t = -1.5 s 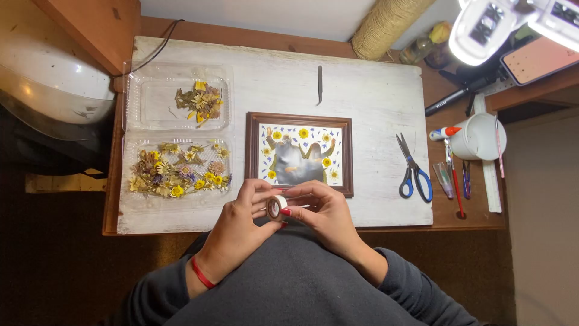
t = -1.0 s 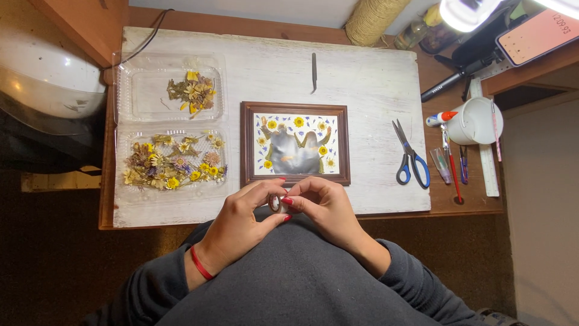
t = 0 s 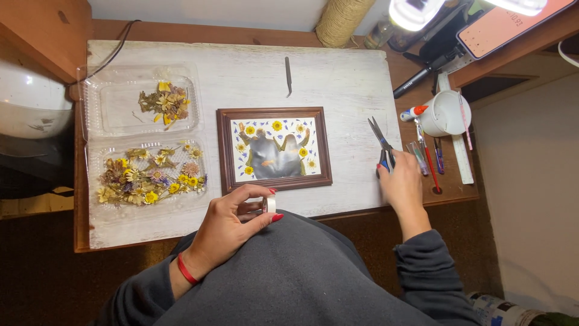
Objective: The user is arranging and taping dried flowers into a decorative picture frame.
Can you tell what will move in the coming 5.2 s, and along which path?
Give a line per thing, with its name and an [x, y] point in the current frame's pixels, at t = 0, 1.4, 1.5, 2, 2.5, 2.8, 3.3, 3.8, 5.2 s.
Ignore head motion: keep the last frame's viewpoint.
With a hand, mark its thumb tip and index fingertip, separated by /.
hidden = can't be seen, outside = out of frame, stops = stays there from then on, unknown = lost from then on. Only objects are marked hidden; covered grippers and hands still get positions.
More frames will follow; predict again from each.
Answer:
blue-handled scissors: [385, 148] [325, 198] [324, 198] [324, 198] [323, 199] [320, 201] [320, 201] [321, 201] [316, 202]
right hand: [380, 166]/[395, 151] [354, 215]/[335, 190] [355, 212]/[336, 190] [355, 212]/[336, 190] [351, 213]/[331, 192] [350, 213]/[330, 194] [349, 212]/[330, 193] [351, 213]/[331, 193] [346, 215]/[327, 193]

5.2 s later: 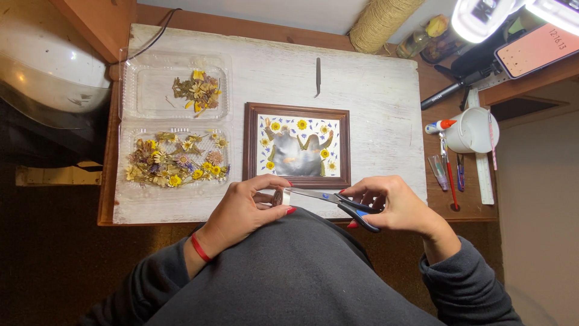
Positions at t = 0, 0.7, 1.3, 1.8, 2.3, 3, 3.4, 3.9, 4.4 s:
small white tape roll: [283, 197] [286, 200] [286, 202] [261, 172] [268, 80] [271, 78] stops
blue-handled scissors: [335, 199] [334, 201] [333, 202] [383, 160] [405, 163] [406, 157] [410, 162] stops
left hand: [289, 209]/[291, 188] [286, 212]/[292, 192] [288, 215]/[294, 191] [266, 183]/[264, 154] [273, 89]/[275, 68] [289, 72]/[298, 61] [322, 146]/[336, 124] [318, 160]/[334, 142] [316, 163]/[332, 142]
right hand: [362, 216]/[344, 192] [360, 215]/[341, 195] [355, 216]/[339, 197] [389, 181]/[395, 160] [396, 182]/[415, 174] [404, 167]/[412, 162] [351, 143]/[334, 138] [343, 155]/[327, 152] [343, 156]/[324, 154]

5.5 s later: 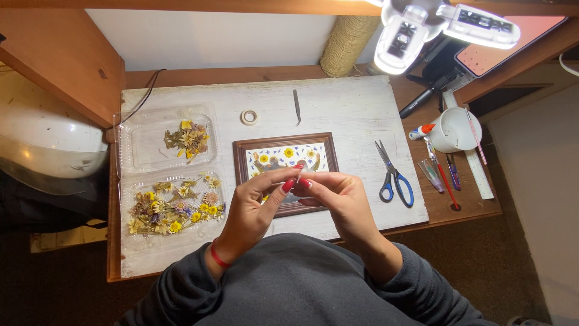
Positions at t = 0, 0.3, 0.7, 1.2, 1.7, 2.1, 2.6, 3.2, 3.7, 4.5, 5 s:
left hand: [288, 188]/[298, 171] [284, 184]/[296, 175] [285, 186]/[305, 186] [267, 174]/[299, 173] [286, 188]/[303, 184] [292, 191]/[300, 182] [289, 195]/[294, 177] [291, 196]/[293, 179] [285, 195]/[297, 181] [277, 185]/[295, 175] [238, 188]/[250, 168]
right hand: [309, 183]/[298, 176] [311, 182]/[309, 170] [308, 197]/[309, 190] [308, 193]/[310, 182] [313, 193]/[311, 189] [313, 194]/[307, 189] [307, 190]/[298, 185] [307, 190]/[297, 185] [308, 189]/[300, 185] [315, 179]/[308, 178] [362, 166]/[362, 165]

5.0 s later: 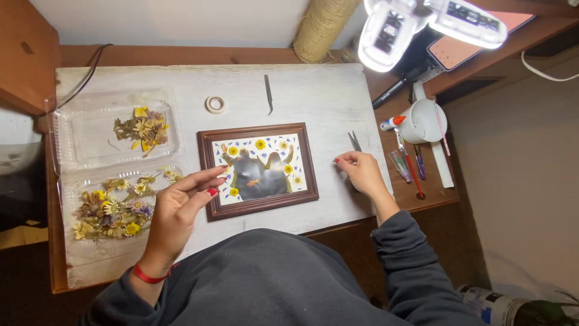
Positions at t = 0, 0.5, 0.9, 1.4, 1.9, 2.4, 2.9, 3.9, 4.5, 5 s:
dark curved tweezers: [269, 94] [269, 94] [269, 94] [269, 94] [265, 88] [249, 122] [247, 125] [232, 127] [246, 111] [255, 99]
left hand: [207, 192]/[221, 169] [194, 189]/[200, 165] [187, 190]/[190, 164] [187, 190]/[190, 163] [186, 186]/[192, 160] [196, 184]/[202, 152] [197, 183]/[193, 151] [189, 184]/[185, 153] [190, 185]/[186, 156] [192, 187]/[192, 158]
right hand: [338, 161]/[338, 160] [333, 142]/[337, 143] [278, 103]/[284, 100] [274, 92]/[279, 93] [263, 93]/[268, 95] [231, 134]/[227, 128] [234, 133]/[235, 132] [223, 137]/[223, 134] [235, 122]/[238, 121] [243, 106]/[245, 102]

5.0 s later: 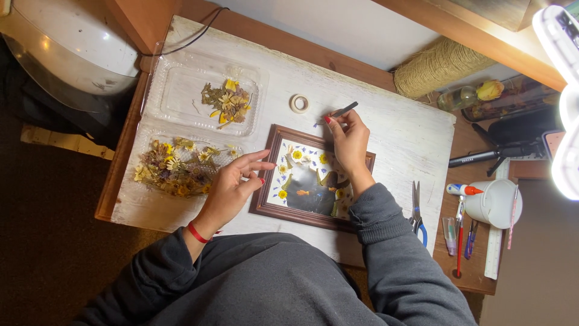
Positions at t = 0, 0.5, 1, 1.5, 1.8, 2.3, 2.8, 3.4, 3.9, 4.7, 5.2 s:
dark curved tweezers: [337, 114] [330, 124] [329, 116] [338, 109] [339, 108] [341, 111] [362, 111] [322, 129] [322, 133] [302, 136] [302, 137]
left hand: [259, 181]/[269, 153] [259, 180]/[269, 153] [259, 182]/[270, 155] [268, 179]/[273, 150] [311, 155]/[320, 120] [313, 164]/[328, 125] [310, 137]/[312, 92] [235, 151]/[256, 130] [237, 156]/[261, 138] [239, 161]/[250, 141] [234, 161]/[248, 142]
right hand: [330, 119]/[333, 116] [328, 128]/[327, 122] [331, 122]/[329, 118] [334, 114]/[336, 116] [335, 114]/[334, 115] [339, 115]/[336, 113] [356, 115]/[349, 116] [316, 132]/[311, 131] [313, 138]/[314, 135] [295, 141]/[298, 141] [295, 142]/[299, 143]

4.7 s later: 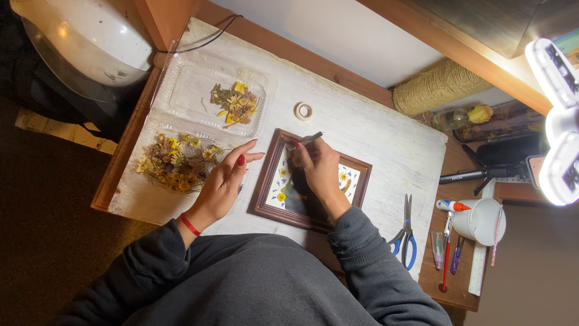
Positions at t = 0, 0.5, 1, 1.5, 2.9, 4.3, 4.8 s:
dark curved tweezers: [305, 141] [304, 142] [306, 141] [304, 144] [321, 151] [311, 142] [309, 142]
left hand: [243, 160]/[254, 142] [239, 159]/[253, 142] [238, 160]/[252, 141] [239, 160]/[253, 142] [241, 157]/[284, 157] [269, 169]/[282, 158] [267, 169]/[283, 157]
right hand: [298, 145]/[300, 146] [298, 146]/[301, 148] [299, 144]/[303, 146] [298, 146]/[300, 149] [307, 155]/[306, 150] [302, 145]/[306, 152] [300, 145]/[306, 152]

